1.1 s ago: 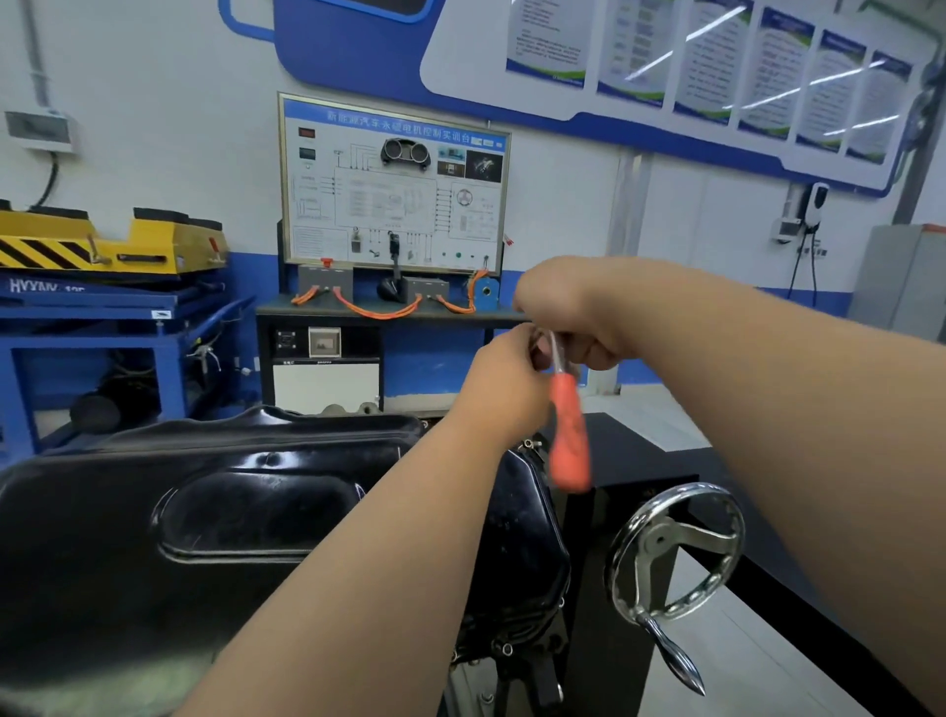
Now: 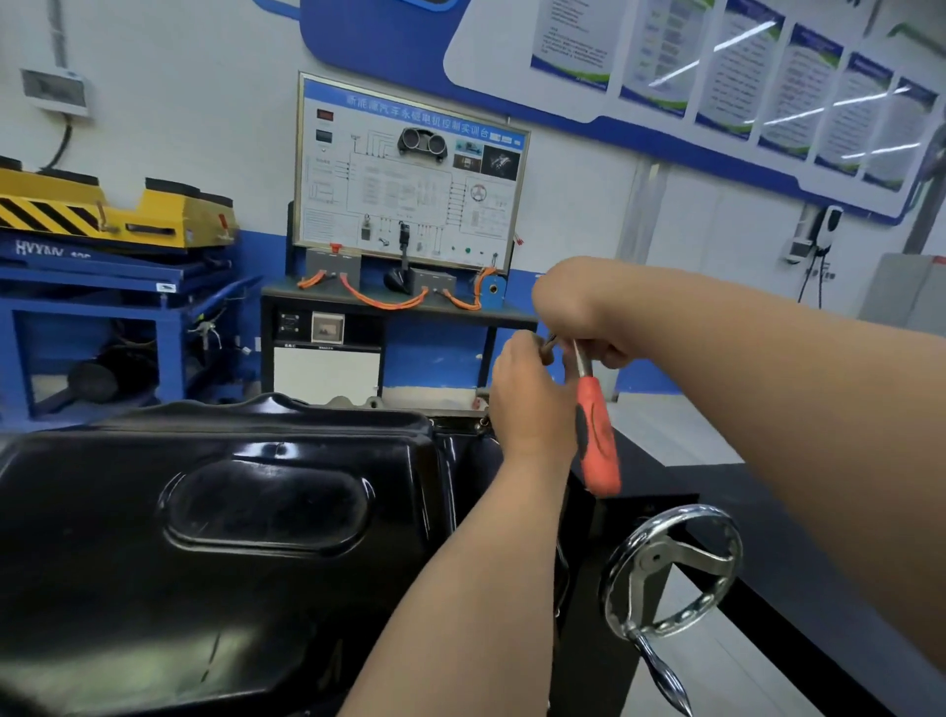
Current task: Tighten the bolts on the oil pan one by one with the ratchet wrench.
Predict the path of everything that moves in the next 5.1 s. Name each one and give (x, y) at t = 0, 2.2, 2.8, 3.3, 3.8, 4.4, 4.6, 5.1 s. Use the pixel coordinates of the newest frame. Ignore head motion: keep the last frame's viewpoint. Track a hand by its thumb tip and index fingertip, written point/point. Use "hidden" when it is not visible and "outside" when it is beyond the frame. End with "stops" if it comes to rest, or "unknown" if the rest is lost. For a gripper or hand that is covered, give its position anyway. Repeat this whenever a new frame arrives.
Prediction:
ratchet wrench with red handle: (588, 392) hidden hidden (518, 327) (537, 331) (503, 415) (541, 331) (525, 337)
right hand: (568, 316)/(571, 342) (474, 303)/(509, 306) unknown

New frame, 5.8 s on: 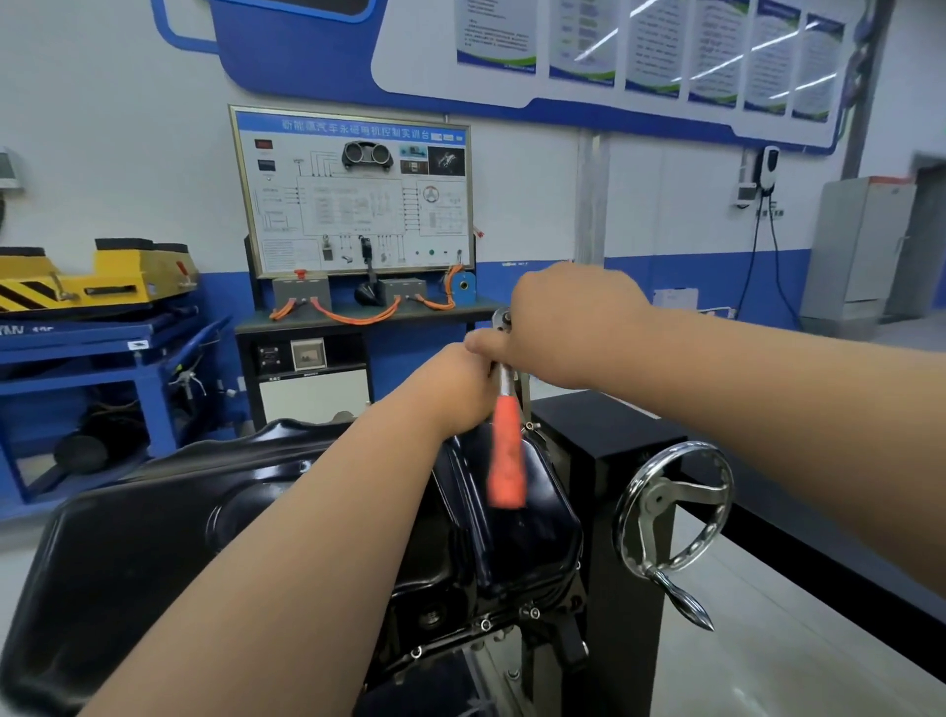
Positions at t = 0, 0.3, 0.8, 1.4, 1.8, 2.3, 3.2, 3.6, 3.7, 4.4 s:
ratchet wrench with red handle: (507, 402) (496, 315) (568, 367) (524, 390) (468, 384) (471, 391) (507, 358) (515, 326) (514, 323) (544, 315)
left hand: (490, 367)/(495, 380) (500, 350)/(503, 372) (503, 351)/(506, 368) (490, 366)/(490, 374) (503, 351)/(504, 375) (497, 379)/(498, 386) (512, 360)/(510, 374) (516, 356)/(515, 376) (517, 356)/(514, 371) (547, 359)/(535, 373)
right hand: (480, 325)/(540, 329) (503, 311)/(528, 310) (491, 304)/(529, 303) (489, 317)/(529, 324) (470, 312)/(527, 320) (478, 327)/(533, 330) (525, 320)/(536, 318) (520, 318)/(552, 315) (524, 316)/(551, 314) (531, 316)/(593, 308)

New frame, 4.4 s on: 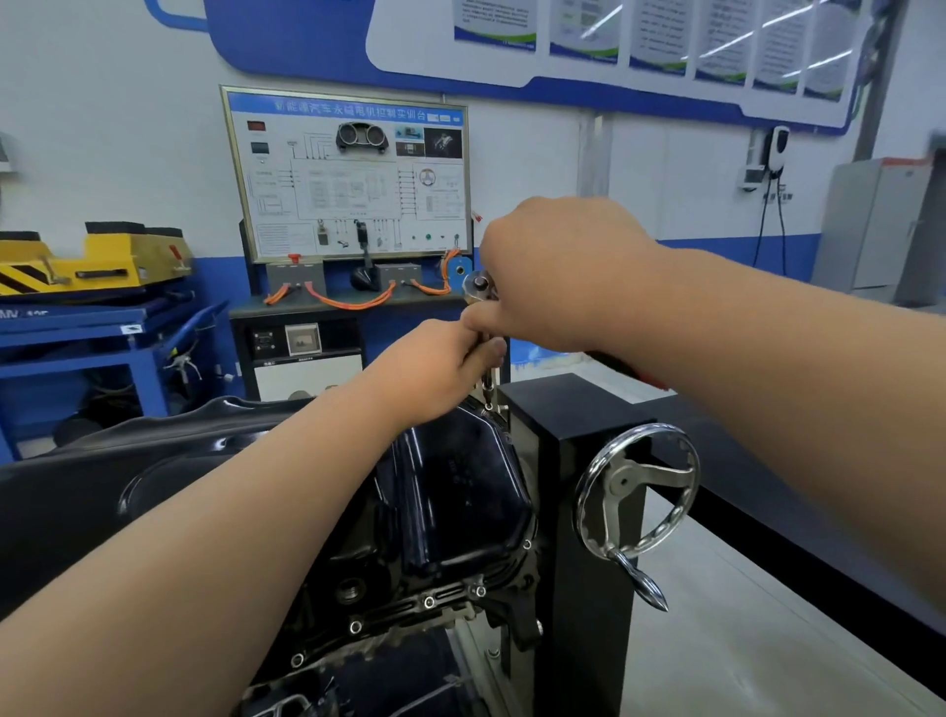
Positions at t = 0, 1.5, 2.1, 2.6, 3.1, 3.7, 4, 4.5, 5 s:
ratchet wrench with red handle: (485, 290) (536, 322) (575, 405) (501, 415) (502, 425) (539, 334) (507, 420) (553, 418) (591, 405)
left hand: (494, 337)/(487, 352) (531, 368)/(539, 370) (531, 360)/(540, 379) (518, 368)/(527, 375) (496, 364)/(509, 376) (527, 360)/(525, 378) (516, 373)/(517, 396) (514, 367)/(517, 391) (511, 362)/(523, 388)
right hand: (464, 289)/(521, 280) (532, 313)/(546, 310) (513, 313)/(565, 342) (510, 326)/(543, 305) (502, 330)/(530, 313) (530, 330)/(500, 281) (494, 332)/(520, 295) (498, 330)/(512, 292) (502, 330)/(509, 286)

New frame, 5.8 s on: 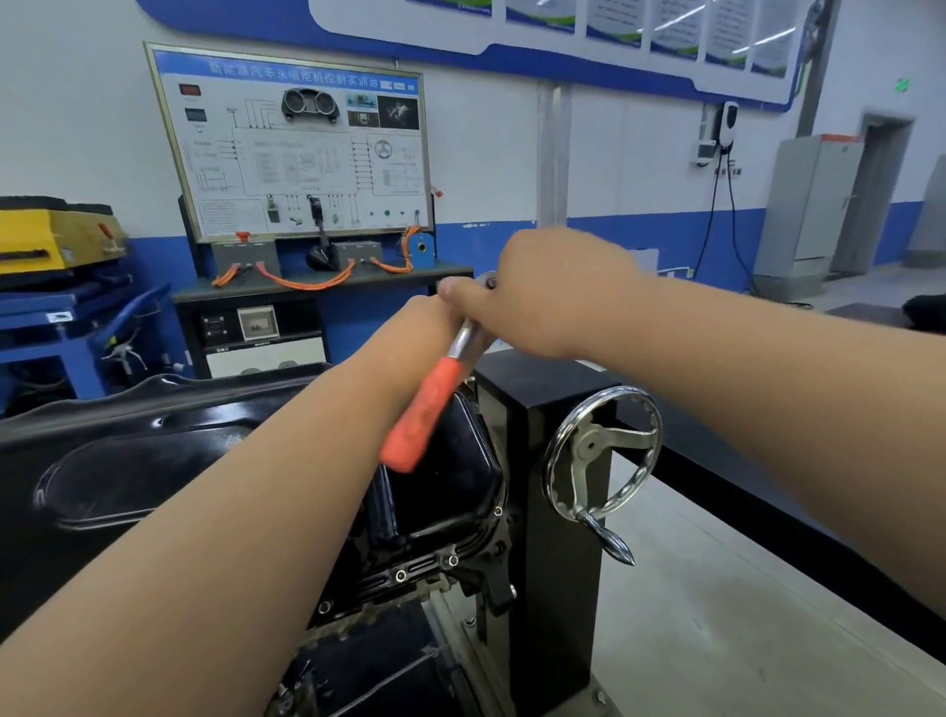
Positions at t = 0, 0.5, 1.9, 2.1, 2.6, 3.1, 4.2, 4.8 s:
ratchet wrench with red handle: (449, 365) (459, 364) (445, 368) (485, 287) (489, 286) (483, 281) (522, 370) (516, 370)
left hand: (472, 302)/(497, 325) (470, 329)/(488, 330) (459, 330)/(480, 326) (485, 314)/(485, 345) (489, 320)/(487, 342) (482, 315)/(483, 341) (477, 329)/(491, 349) (468, 317)/(500, 336)
right hand: (446, 278)/(521, 294) (458, 285)/(529, 290) (448, 287)/(518, 295) (497, 276)/(498, 282) (508, 268)/(493, 278) (505, 270)/(496, 273) (476, 281)/(528, 290) (466, 290)/(521, 291)

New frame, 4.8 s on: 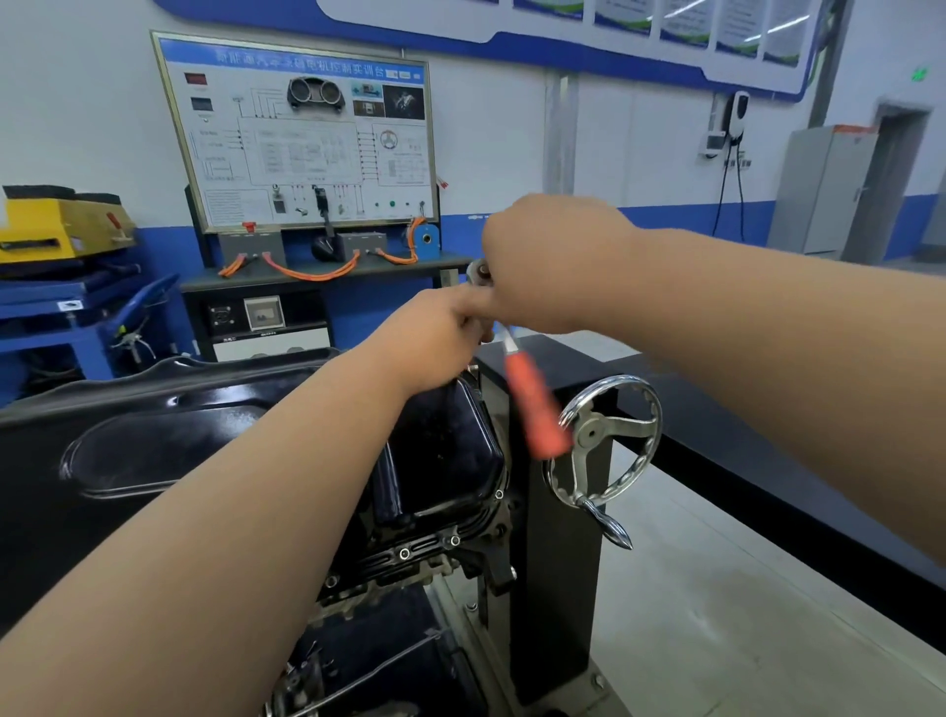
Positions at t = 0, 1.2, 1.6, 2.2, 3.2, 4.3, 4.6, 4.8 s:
ratchet wrench with red handle: (517, 356) (486, 266) (441, 325) (559, 300) (457, 331) (500, 362) (606, 334) (506, 357)
left hand: (472, 305)/(503, 324) (487, 295)/(488, 326) (483, 297)/(486, 311) (488, 286)/(481, 296) (491, 295)/(487, 316) (506, 309)/(489, 312) (512, 314)/(493, 315) (502, 305)/(490, 313)
right hand: (469, 277)/(523, 278) (492, 269)/(471, 222) (502, 288)/(496, 303) (582, 285)/(550, 273) (416, 422)/(394, 398) (419, 456)/(432, 390) (591, 372)/(582, 364) (434, 438)/(451, 385)

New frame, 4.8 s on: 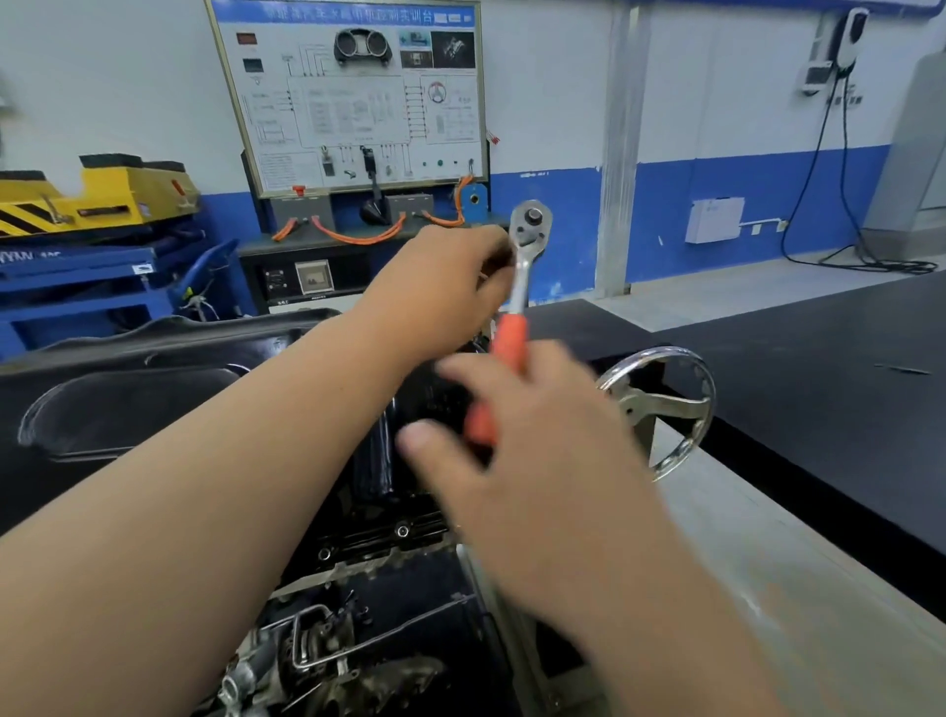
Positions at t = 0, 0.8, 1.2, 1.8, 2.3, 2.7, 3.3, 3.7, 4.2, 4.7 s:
ratchet wrench with red handle: (511, 322) (614, 317) (504, 334) (519, 217) (519, 217) (506, 211) (585, 293) (487, 216) (485, 218) (493, 221)
left hand: (516, 261)/(502, 270) (523, 262)/(512, 287) (506, 281)/(506, 296) (509, 247)/(511, 279) (514, 247)/(514, 281) (511, 236)/(508, 275) (503, 256)/(515, 280) (499, 240)/(509, 279) (498, 238)/(506, 278) (505, 243)/(514, 282)
right hand: (401, 417)/(439, 353) (518, 241)/(579, 241) (491, 242)/(559, 244) (532, 195)/(524, 198) (513, 219)/(539, 203) (512, 199)/(503, 202) (481, 230)/(542, 221) (506, 192)/(520, 199) (503, 192)/(516, 199) (502, 217)/(530, 220)

